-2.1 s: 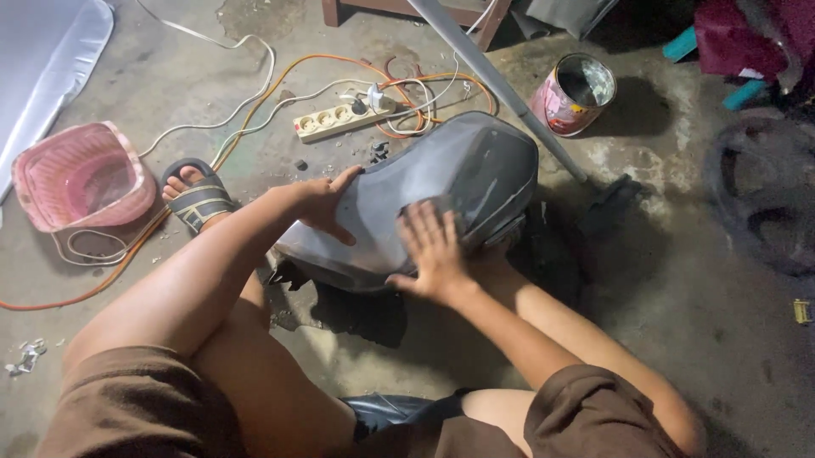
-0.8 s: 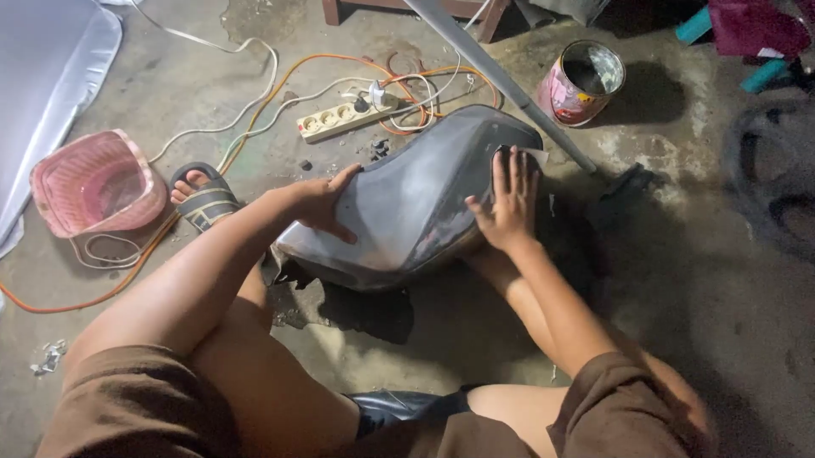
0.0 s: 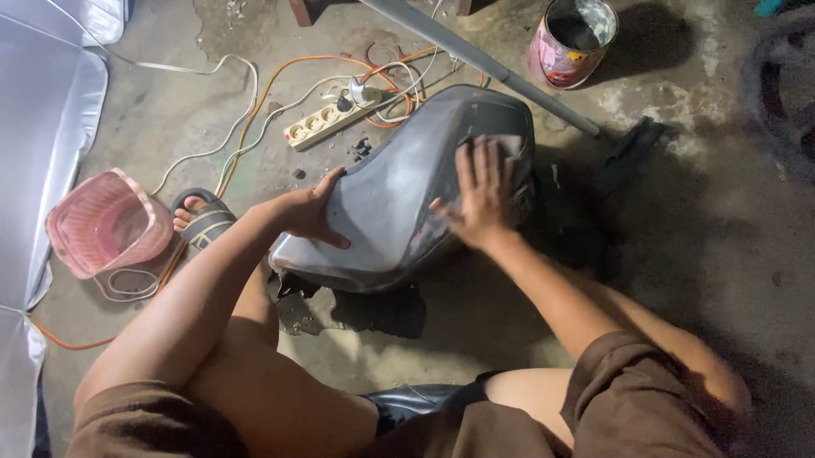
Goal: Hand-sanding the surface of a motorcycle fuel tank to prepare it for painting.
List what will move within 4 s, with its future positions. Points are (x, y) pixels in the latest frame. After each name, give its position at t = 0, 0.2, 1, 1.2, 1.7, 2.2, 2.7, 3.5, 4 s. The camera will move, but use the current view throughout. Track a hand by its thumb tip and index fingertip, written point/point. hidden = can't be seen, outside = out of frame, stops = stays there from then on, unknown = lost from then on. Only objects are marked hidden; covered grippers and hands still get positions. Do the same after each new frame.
gray sandpaper piece: (493, 155) (392, 242) (408, 234) (428, 194) (462, 166) (480, 139) (383, 233) (442, 159) (468, 138)
right hand: (429, 209)/(451, 153) (377, 308)/(369, 246) (386, 303)/(383, 239) (399, 254)/(400, 197) (416, 236)/(429, 174) (429, 197)/(447, 141) (369, 306)/(360, 239) (412, 235)/(417, 170) (440, 195)/(445, 138)

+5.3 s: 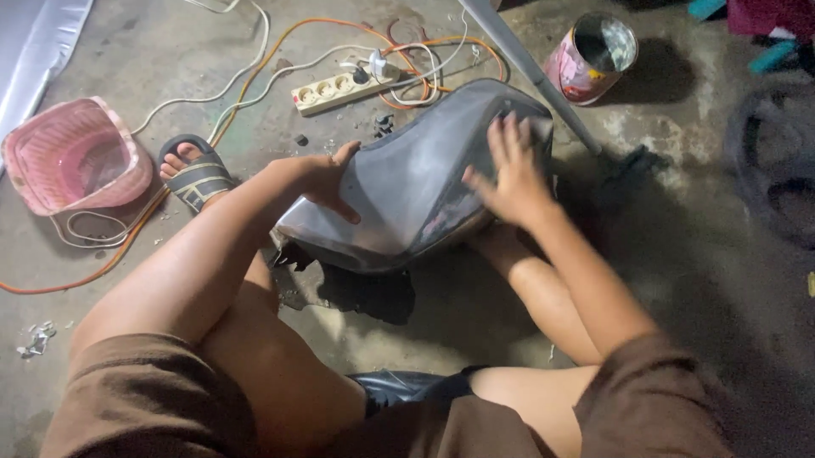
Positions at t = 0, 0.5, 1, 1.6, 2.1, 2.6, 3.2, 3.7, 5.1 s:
gray sandpaper piece: (523, 130) (529, 114) (527, 103) (517, 104) (523, 127) (500, 125) (460, 156) (417, 227) (468, 157)
right hand: (464, 179)/(491, 127) (459, 139)/(502, 100) (462, 126)/(498, 92) (454, 144)/(486, 99) (463, 189)/(484, 134) (444, 194)/(459, 132) (433, 215)/(433, 156) (419, 293)/(398, 239) (440, 224)/(437, 168)

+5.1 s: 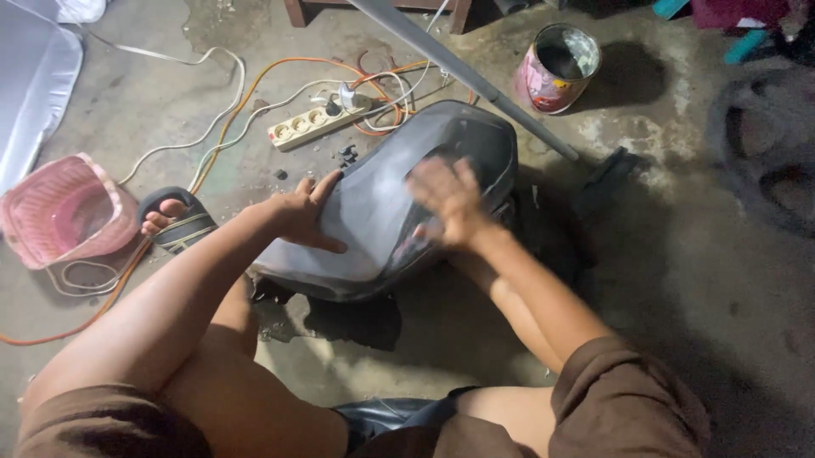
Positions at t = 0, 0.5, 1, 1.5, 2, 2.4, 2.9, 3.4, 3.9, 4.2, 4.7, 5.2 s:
gray sandpaper piece: (438, 169) (438, 173) (447, 167) (431, 172) (420, 164) (484, 126) (466, 140) (459, 146) (472, 140) (468, 133) (489, 137) (502, 136)
right hand: (418, 239)/(409, 183) (414, 236)/(407, 184) (417, 224)/(415, 171) (405, 233)/(403, 180) (393, 228)/(391, 170) (428, 174)/(445, 125) (413, 191)/(430, 137) (405, 203)/(422, 148) (411, 191)/(438, 135) (415, 182)/(440, 131) (417, 176)/(456, 127) (432, 163)/(477, 122)

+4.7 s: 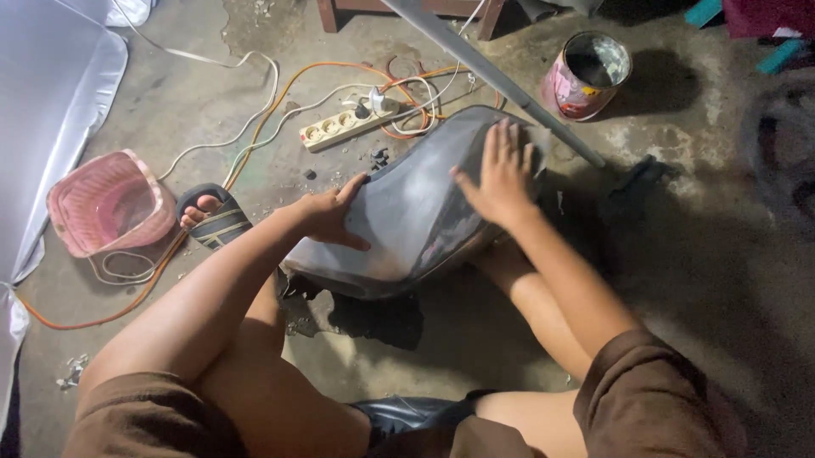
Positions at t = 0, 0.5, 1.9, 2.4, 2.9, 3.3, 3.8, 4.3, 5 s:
gray sandpaper piece: (520, 142) (532, 142) (519, 144) (518, 145) (535, 142) (492, 152) (495, 153) (506, 148) (513, 158)
right hand: (446, 178)/(486, 132) (461, 166)/(507, 127) (452, 169)/(492, 130) (450, 174)/(491, 133) (462, 167)/(503, 128) (433, 192)/(465, 148) (433, 190)/(468, 145) (442, 182)/(481, 139) (436, 192)/(482, 145)

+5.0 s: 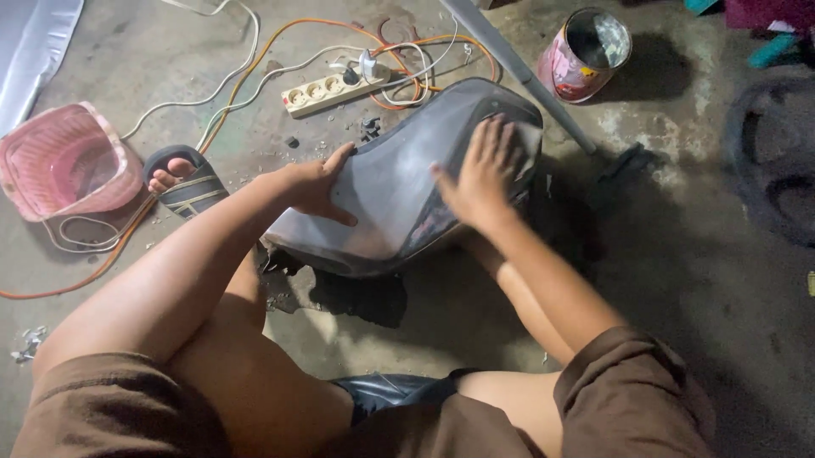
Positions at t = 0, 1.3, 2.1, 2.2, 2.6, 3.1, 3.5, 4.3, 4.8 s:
gray sandpaper piece: (508, 139) (443, 168) (459, 171) (413, 220) (510, 135) (530, 120) (426, 186) (522, 121) (475, 142)
right hand: (427, 169)/(477, 123) (386, 216)/(417, 162) (390, 218)/(424, 167) (364, 267)/(388, 209) (440, 158)/(481, 122) (469, 134)/(506, 103) (379, 233)/(397, 177) (447, 152)/(488, 110) (417, 182)/(440, 137)

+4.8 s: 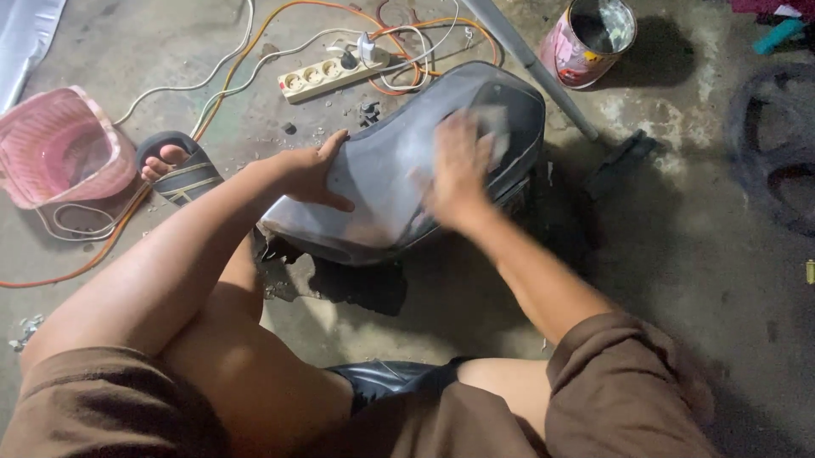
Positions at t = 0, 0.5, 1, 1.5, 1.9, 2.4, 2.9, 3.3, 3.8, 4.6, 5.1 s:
gray sandpaper piece: (476, 129) (413, 204) (454, 183) (532, 106) (476, 157) (390, 223) (500, 115) (543, 109) (532, 113) (539, 98) (459, 125)
right hand: (417, 170)/(441, 124) (365, 260)/(382, 201) (396, 232)/(426, 177) (485, 117)/(518, 88) (407, 217)/(443, 152) (363, 302)/(359, 236) (442, 160)/(465, 104) (481, 137)/(524, 92) (459, 149)/(508, 99) (486, 125)/(511, 82) (407, 187)/(425, 127)

